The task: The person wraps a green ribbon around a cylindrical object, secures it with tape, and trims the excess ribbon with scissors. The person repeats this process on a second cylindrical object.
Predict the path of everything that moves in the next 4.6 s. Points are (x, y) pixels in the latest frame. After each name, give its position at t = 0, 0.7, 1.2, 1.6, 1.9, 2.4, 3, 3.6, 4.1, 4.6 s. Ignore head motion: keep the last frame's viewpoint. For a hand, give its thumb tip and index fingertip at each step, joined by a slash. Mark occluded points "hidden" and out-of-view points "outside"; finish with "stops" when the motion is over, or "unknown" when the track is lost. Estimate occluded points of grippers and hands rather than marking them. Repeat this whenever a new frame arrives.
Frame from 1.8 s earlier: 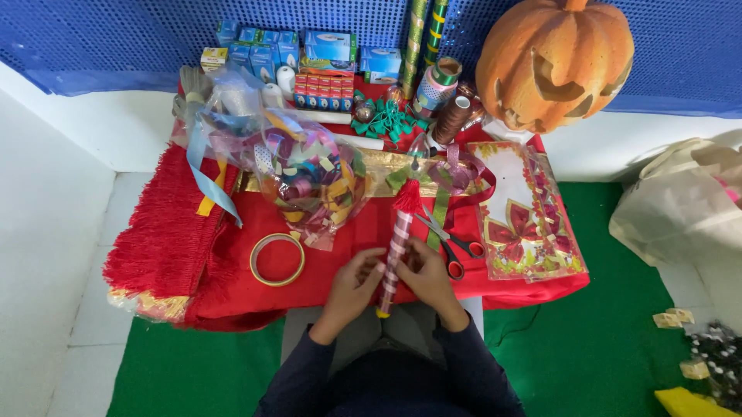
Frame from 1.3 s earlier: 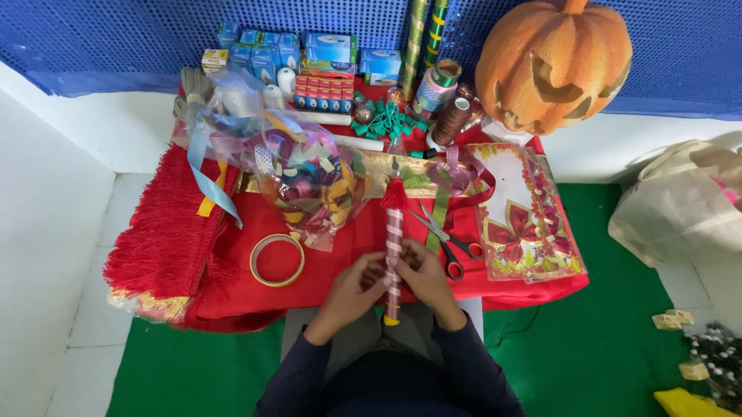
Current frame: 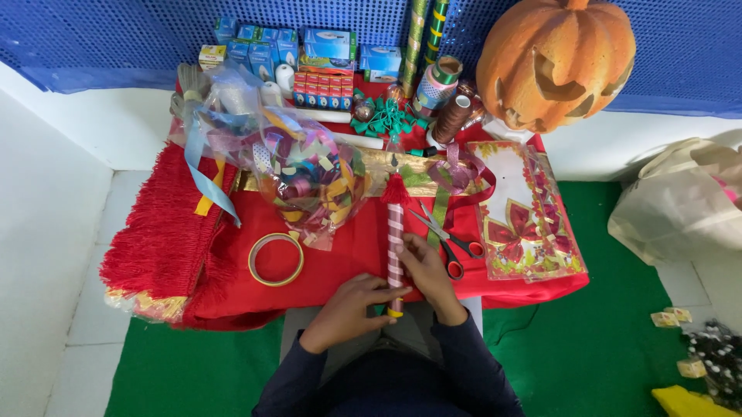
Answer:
pink striped candle with red tassel and bulb: (395, 241) (394, 240) (393, 240) (396, 239) (397, 235) (389, 229) (386, 227) (385, 231) (402, 224) (370, 196)
left hand: (394, 320)/(413, 288) (394, 320)/(413, 304) (394, 321)/(410, 287) (395, 318)/(411, 281) (397, 298)/(392, 261) (383, 260)/(376, 234) (396, 230)/(394, 226) (390, 231)/(390, 231) (393, 242)/(388, 218) (388, 234)/(365, 202)
right hand: (398, 245)/(392, 242) (399, 253)/(396, 238) (398, 254)/(395, 238) (399, 255)/(396, 240) (400, 253)/(396, 239) (392, 243)/(388, 232) (391, 244)/(386, 231) (391, 248)/(387, 235) (411, 238)/(408, 223) (378, 213)/(374, 200)

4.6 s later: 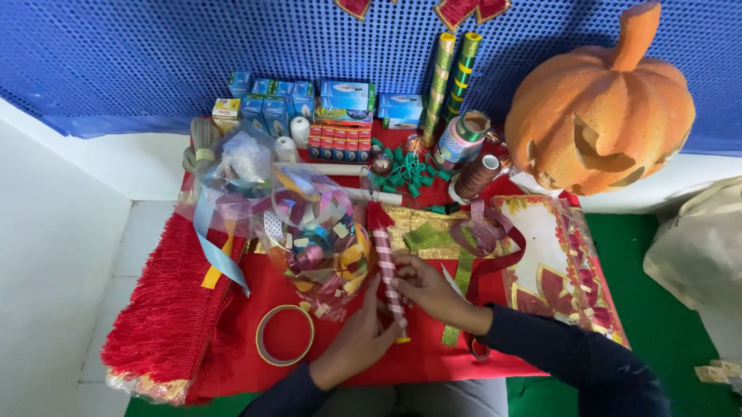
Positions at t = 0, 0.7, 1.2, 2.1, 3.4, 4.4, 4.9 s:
light green tube with gold spiral ribbon: (438, 89) (438, 89) (438, 89) (437, 90) (438, 100) (405, 302) (406, 305)
left hand: (405, 317)/(381, 272) (405, 327)/(375, 266) (407, 326)/(381, 268) (402, 321)/(380, 263) (402, 322)/(379, 266) (402, 293)/(400, 253) (420, 284)/(432, 310)
right hand: (394, 281)/(390, 263) (390, 276)/(386, 258) (396, 278)/(393, 264) (438, 80)/(446, 27) (433, 82)/(445, 58) (426, 270)/(419, 204) (432, 284)/(410, 246)

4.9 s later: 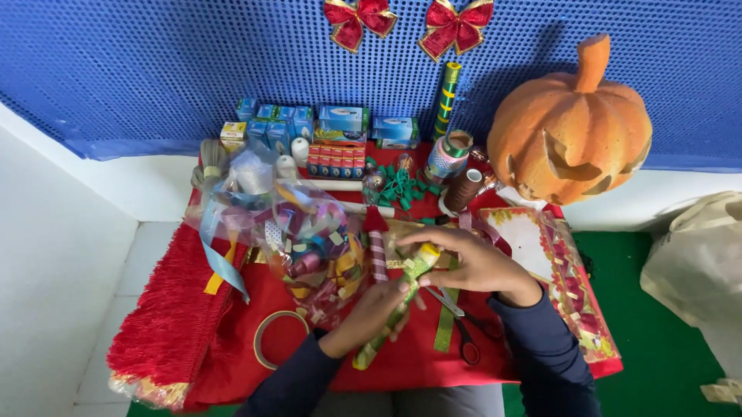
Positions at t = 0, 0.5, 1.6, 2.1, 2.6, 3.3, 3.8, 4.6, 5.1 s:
light green tube with gold spiral ribbon: (397, 306) (399, 308) (392, 304) (388, 307) (384, 300) (389, 305) (388, 305) (390, 306) (383, 323)
left hand: (408, 283)/(421, 310) (402, 275)/(422, 314) (391, 276)/(413, 302) (399, 277)/(419, 294) (396, 275)/(409, 269) (403, 281)/(404, 284) (402, 282)/(393, 290) (412, 289)/(397, 292) (407, 282)/(416, 271)
right hand: (419, 282)/(398, 246) (420, 271)/(418, 267) (410, 260)/(407, 253) (412, 251)/(410, 248) (406, 252)/(402, 247) (405, 251)/(407, 248) (407, 250)/(398, 226) (415, 263)/(401, 254) (402, 277)/(392, 271)

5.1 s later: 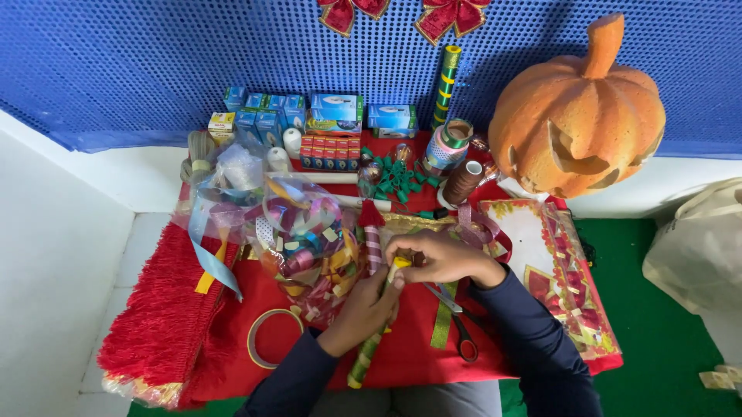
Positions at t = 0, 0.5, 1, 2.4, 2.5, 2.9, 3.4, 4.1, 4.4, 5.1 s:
left hand: (403, 280)/(412, 267) (403, 280)/(415, 266) (400, 276)/(413, 272) (395, 270)/(406, 284) (391, 269)/(404, 280) (391, 271)/(404, 267) (395, 271)/(402, 281) (388, 266)/(396, 281) (392, 263)/(398, 283) (387, 260)/(397, 288)
right hand: (398, 274)/(388, 268) (395, 271)/(391, 268) (396, 269)/(391, 267) (396, 263)/(383, 262) (399, 262)/(381, 260) (398, 266)/(383, 263) (403, 266)/(379, 249) (400, 266)/(381, 260) (398, 264)/(378, 262) (397, 259)/(380, 258)

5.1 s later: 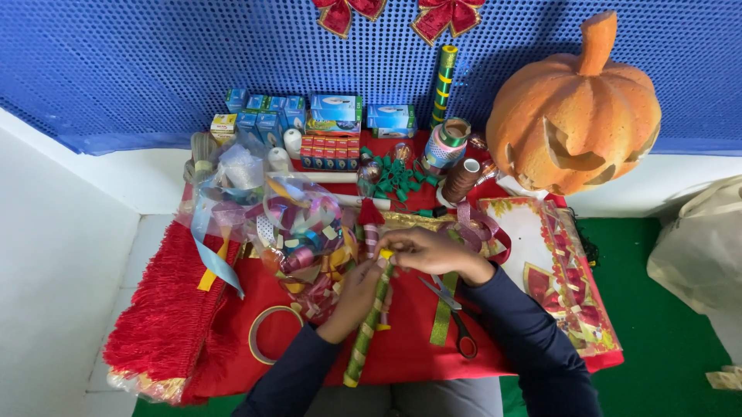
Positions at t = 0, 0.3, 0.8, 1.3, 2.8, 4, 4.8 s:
light green tube with gold spiral ribbon: (370, 319) (371, 315) (370, 313) (392, 271) (299, 248) (339, 238) (343, 245)
left hand: (384, 257)/(393, 285) (380, 258)/(394, 274) (383, 256)/(398, 267) (395, 264)/(401, 257) (288, 250)/(315, 242) (329, 234)/(349, 227) (337, 236)/(364, 234)
right hand: (393, 256)/(377, 255) (387, 258)/(375, 253) (387, 259)/(376, 254) (416, 235)/(405, 219) (361, 304)/(360, 286) (404, 235)/(422, 241) (364, 301)/(357, 300)

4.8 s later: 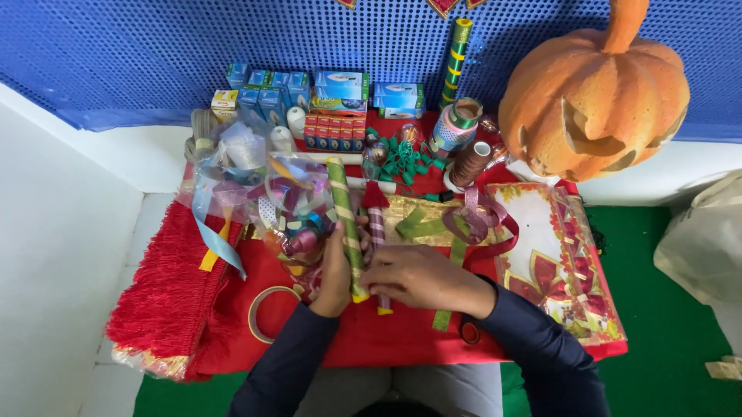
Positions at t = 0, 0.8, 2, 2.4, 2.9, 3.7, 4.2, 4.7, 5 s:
light green tube with gold spiral ribbon: (348, 229) (306, 232) (314, 234) (322, 239) (323, 241) (322, 236) (325, 233) stops
left hand: (342, 220)/(369, 219) (310, 233)/(328, 223) (383, 239)/(369, 233) (385, 240)/(369, 231) (387, 237)/(370, 227) (380, 245)/(368, 232) (382, 249)/(375, 235) (390, 257)/(385, 228) (389, 254)/(386, 228)
right hand: (369, 288)/(362, 286) (360, 285)/(361, 273) (388, 239)/(387, 232) (390, 236)/(392, 235) (400, 233)/(401, 227) (403, 229)/(402, 226) (412, 209)/(410, 203) (393, 223)/(391, 217) (396, 230)/(388, 223)

